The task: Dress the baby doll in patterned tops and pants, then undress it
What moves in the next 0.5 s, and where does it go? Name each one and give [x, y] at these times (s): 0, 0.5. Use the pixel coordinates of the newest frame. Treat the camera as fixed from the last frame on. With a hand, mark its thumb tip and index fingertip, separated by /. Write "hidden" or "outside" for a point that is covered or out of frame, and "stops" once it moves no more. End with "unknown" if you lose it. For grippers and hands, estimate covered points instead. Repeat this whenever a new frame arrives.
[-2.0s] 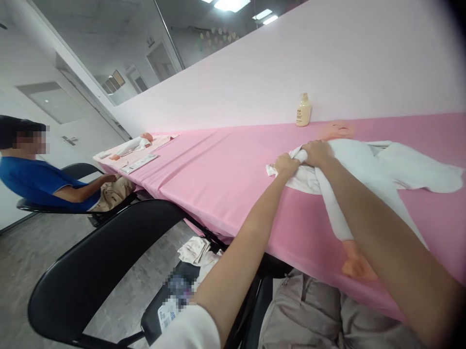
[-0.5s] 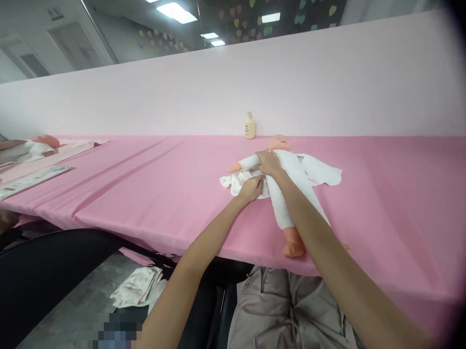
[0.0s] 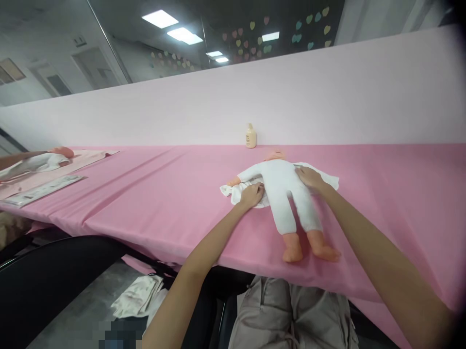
left hand: [264, 187]/[266, 188] [285, 174]/[277, 176]

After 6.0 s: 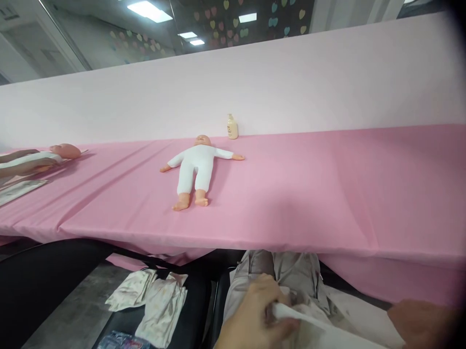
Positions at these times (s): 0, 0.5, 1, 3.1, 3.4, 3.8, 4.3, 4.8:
white top with green prints: [335, 325] [281, 327] [276, 312] [325, 277] [303, 278] [307, 266] [294, 264] [281, 261]
left hand: [295, 320]/[283, 312] [200, 332]/[191, 344] [238, 278]/[245, 275] outside outside [267, 251]/[251, 260] [270, 230]/[251, 230] [262, 223]/[267, 208]

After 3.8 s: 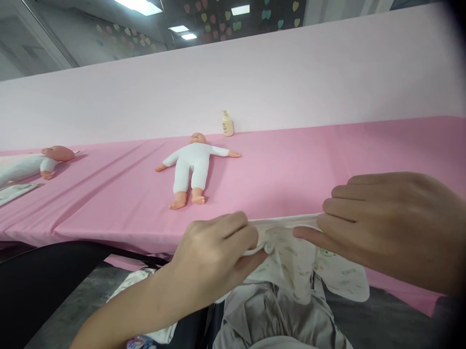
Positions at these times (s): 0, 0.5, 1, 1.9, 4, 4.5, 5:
white top with green prints: [299, 257] [286, 256] [275, 254] [277, 284] [246, 330] [218, 311] [265, 280]
left hand: [261, 245]/[245, 254] [264, 224]/[246, 226] [257, 218]/[262, 203] [270, 255]/[251, 221] unknown
right hand: [303, 238]/[346, 243] [296, 235]/[339, 241] [290, 224]/[287, 229] [283, 251]/[285, 238] [261, 314]/[253, 328] [240, 314]/[242, 272] [273, 258]/[269, 248]

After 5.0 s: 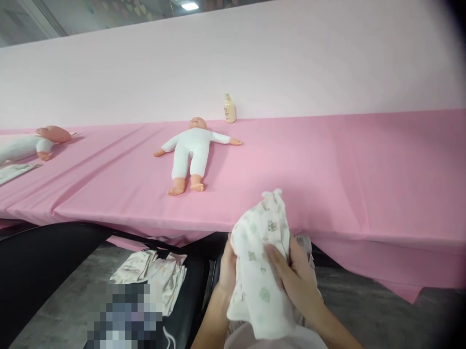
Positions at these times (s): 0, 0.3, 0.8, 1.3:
white top with green prints: [261, 267] [274, 252] [282, 286] [256, 261]
left hand: [239, 238]/[261, 229] [268, 281]/[262, 240] [270, 289]/[269, 248] [250, 254]/[248, 240]
right hand: [269, 247]/[266, 237] [280, 244]/[279, 230] [282, 262]/[275, 257] [277, 300]/[250, 280]

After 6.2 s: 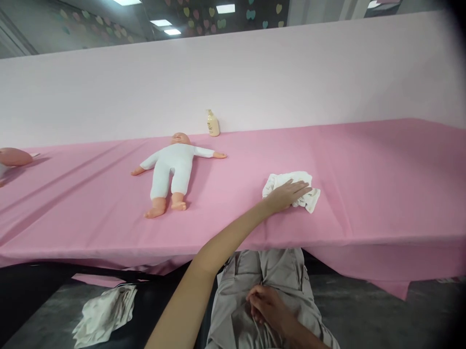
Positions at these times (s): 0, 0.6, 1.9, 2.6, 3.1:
cream patterned baby top: [291, 189] [301, 185] [295, 153] [237, 173] [229, 168]
patterned baby pants: [304, 199] [305, 196] [312, 186] stops
left hand: [296, 195]/[310, 190] [283, 195]/[279, 180] [262, 153]/[259, 145] [233, 125]/[234, 138] [221, 120]/[222, 133]

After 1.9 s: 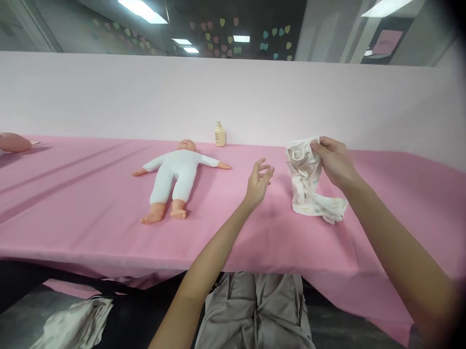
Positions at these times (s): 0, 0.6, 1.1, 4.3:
cream patterned baby top: [304, 173] [248, 183] [237, 179] [244, 182]
left hand: [271, 169]/[268, 160] [247, 140]/[247, 151] [237, 134]/[236, 145] [212, 167]/[210, 169]
right hand: [307, 140]/[304, 150] [256, 147]/[253, 153] [254, 166]/[254, 167] [268, 168]/[269, 169]

